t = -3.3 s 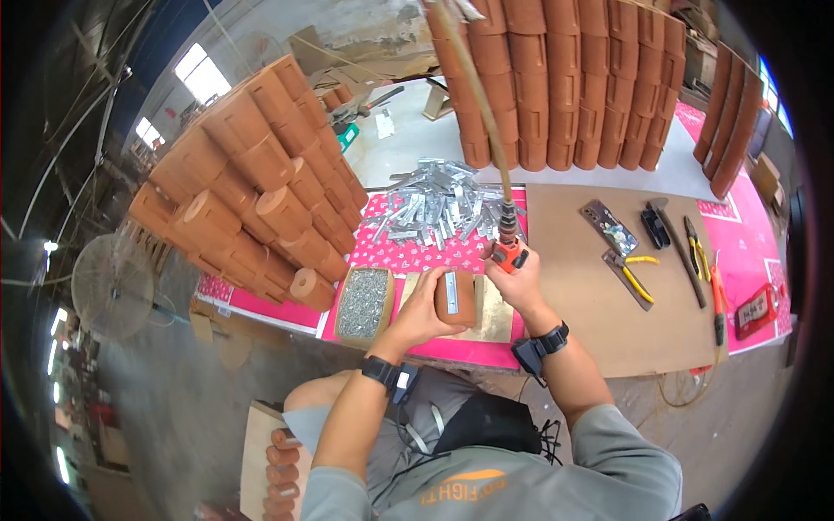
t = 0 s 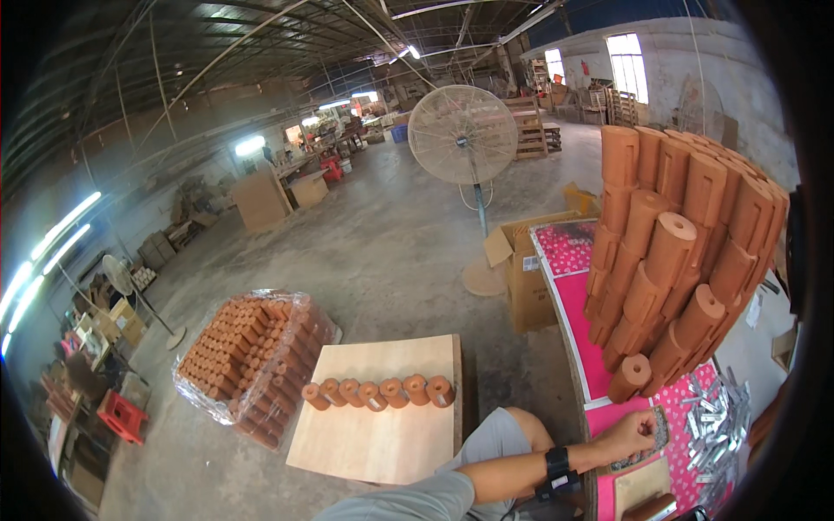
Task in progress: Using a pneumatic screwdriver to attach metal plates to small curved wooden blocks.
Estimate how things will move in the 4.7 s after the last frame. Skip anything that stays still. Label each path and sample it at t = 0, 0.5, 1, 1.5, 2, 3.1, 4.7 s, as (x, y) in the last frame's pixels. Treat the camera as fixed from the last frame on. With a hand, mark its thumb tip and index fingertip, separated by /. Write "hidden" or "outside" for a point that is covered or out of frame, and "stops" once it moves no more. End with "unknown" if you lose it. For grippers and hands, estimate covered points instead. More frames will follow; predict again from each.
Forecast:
left hand: (652, 441)/(651, 434) (649, 463)/(655, 460) outside/(632, 519) outside outside outside/(648, 517) outside/(662, 502)

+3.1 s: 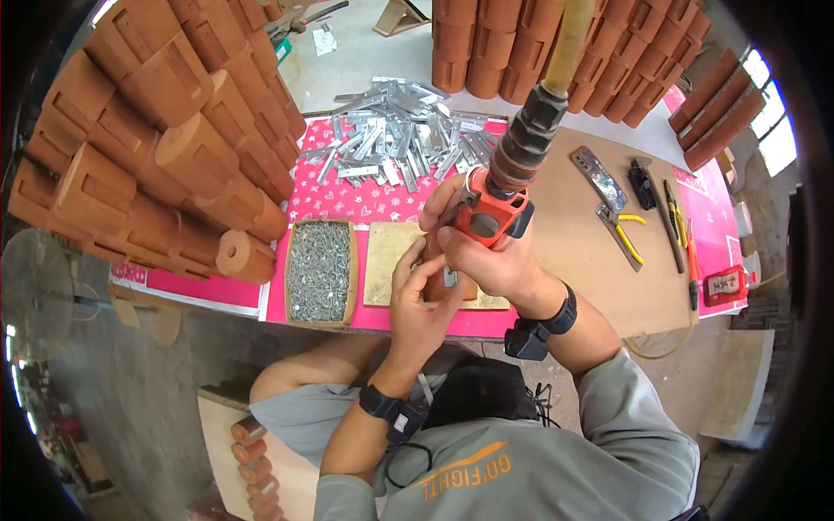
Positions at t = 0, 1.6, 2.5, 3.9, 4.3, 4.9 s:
orange pneumatic screwdriver: (491, 211) (491, 214) (537, 214) (557, 193) (531, 189) (534, 189)
narrow silver metal plate: (450, 275) (451, 269) (448, 257) (448, 257) hidden hidden
small silver screw: hidden hidden hidden (411, 280) (436, 289) (438, 288)
left hand: (459, 285)/(447, 263) (474, 298)/(434, 245) (334, 275)/(328, 270) (411, 287)/(411, 271) (435, 293)/(437, 282) (438, 294)/(435, 289)
right hand: (444, 236)/(440, 205) (443, 237)/(442, 223) (497, 231)/(491, 212) (505, 216)/(500, 185) (474, 225)/(462, 192) (473, 228)/(461, 194)

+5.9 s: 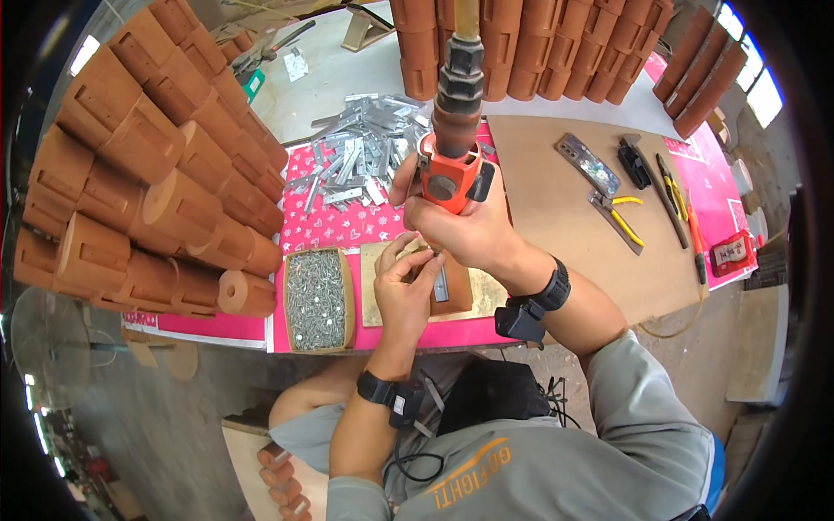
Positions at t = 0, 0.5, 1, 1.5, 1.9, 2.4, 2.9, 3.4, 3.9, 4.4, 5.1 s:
orange pneumatic screwdriver: (451, 176) (444, 187) (447, 191) (440, 203) (447, 190) (445, 200) (491, 186) (530, 206) (517, 213) (521, 210) (509, 216)
curved brown wooden block: (447, 281) (438, 277) (437, 280) (444, 282) (437, 277) (438, 281) (439, 277) (461, 274) stops
narrow silver metal plate: (440, 283) (439, 272) (439, 279) (441, 286) (439, 277) (441, 281) (438, 273) (436, 261) hidden hidden hidden
left hand: (440, 262)/(433, 253) (450, 280)/(413, 243) (435, 269)/(415, 243) (437, 264)/(430, 255) (462, 290)/(418, 239) (479, 315)/(420, 239) (476, 314)/(416, 240) (469, 320)/(455, 238) (438, 320)/(418, 243) (395, 244)/(373, 208) (369, 210)/(360, 188)
right hand: (410, 209)/(401, 178) (405, 219)/(398, 192) (410, 226)/(398, 199) (405, 238)/(393, 204) (410, 228)/(399, 201) (406, 232)/(398, 205) (442, 213)/(434, 186) (502, 218)/(500, 198) (491, 224)/(496, 203) (495, 223)/(498, 203) (494, 225)/(493, 209)

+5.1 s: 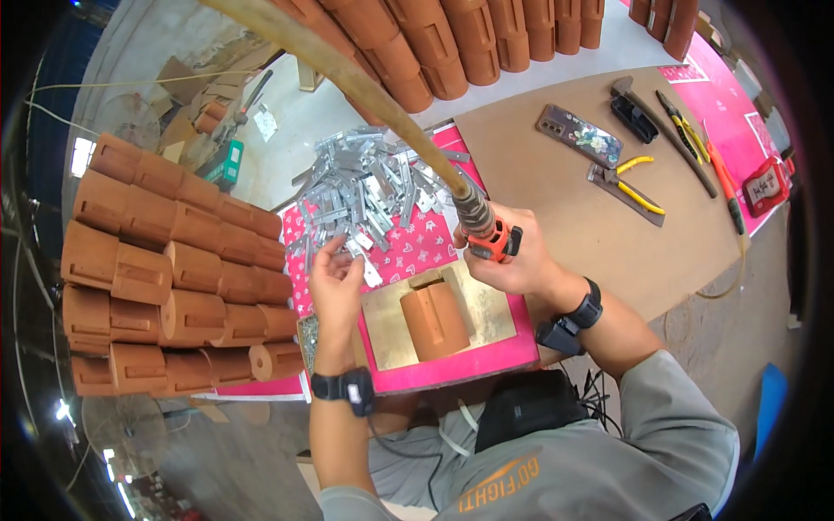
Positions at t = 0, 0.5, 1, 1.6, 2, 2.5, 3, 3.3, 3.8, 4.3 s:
narrow silver metal plate: (364, 263) (415, 282) (424, 289) (427, 298) (430, 306) (436, 319) stops
left hand: (360, 259)/(347, 239) (408, 274)/(399, 252) (421, 284)/(417, 258) (436, 287)/(425, 265) (433, 286)/(425, 274) (430, 276)/(428, 294) (430, 288)/(429, 288) stops

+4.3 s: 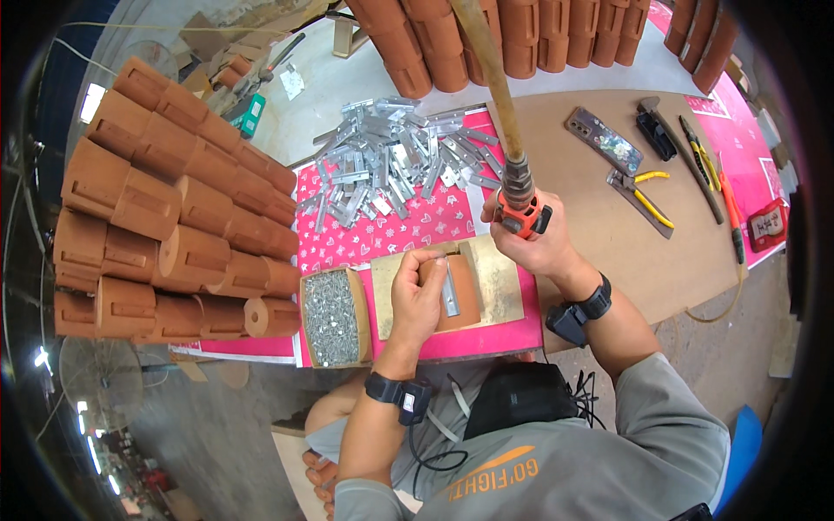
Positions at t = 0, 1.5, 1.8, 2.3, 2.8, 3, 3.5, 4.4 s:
left hand: (443, 263)/(441, 257) (443, 270)/(442, 258) (441, 269)/(439, 259) (443, 267)/(441, 259) (442, 267)/(440, 260) (443, 267)/(440, 261) (429, 265)/(423, 243) (336, 305)/(331, 300)

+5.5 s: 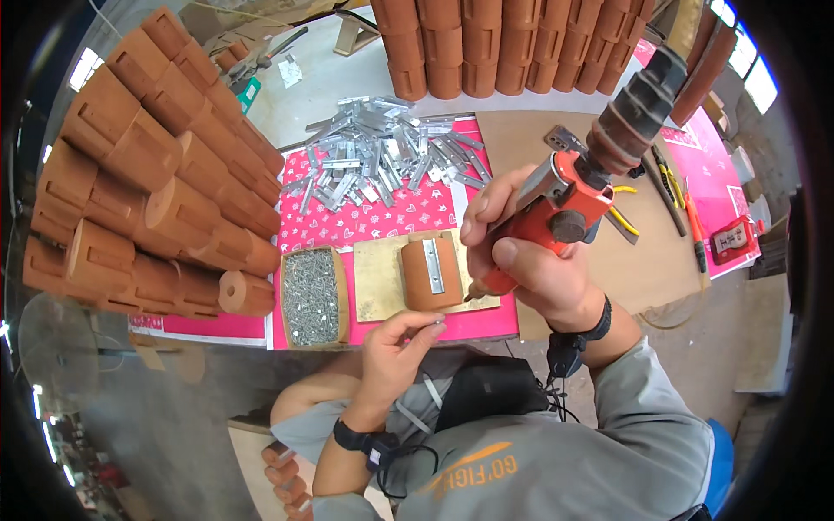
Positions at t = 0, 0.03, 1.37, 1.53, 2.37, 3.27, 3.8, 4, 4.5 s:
orange pneumatic screwdriver: (554, 215) (553, 214) (521, 227) (498, 215) (491, 210) (507, 212) stops
small silver screw: (440, 320) (442, 318) (453, 291) (444, 278) (429, 276) hidden hidden hidden hidden
left hand: (437, 328)/(438, 319) (439, 326)/(440, 317) (451, 301)/(446, 292) (445, 286)/(439, 278) (464, 304)/(418, 255) (378, 296)/(353, 266) (316, 294)/(311, 292) (305, 292)/(307, 292) (361, 289)/(365, 286)
right hand: (497, 253)/(486, 209) (495, 256)/(482, 210) (468, 256)/(460, 226) (451, 235)/(445, 210) (450, 232)/(439, 206) (464, 234)/(458, 206) (474, 239)/(473, 212) (472, 235)/(470, 208) (460, 248)/(449, 213)

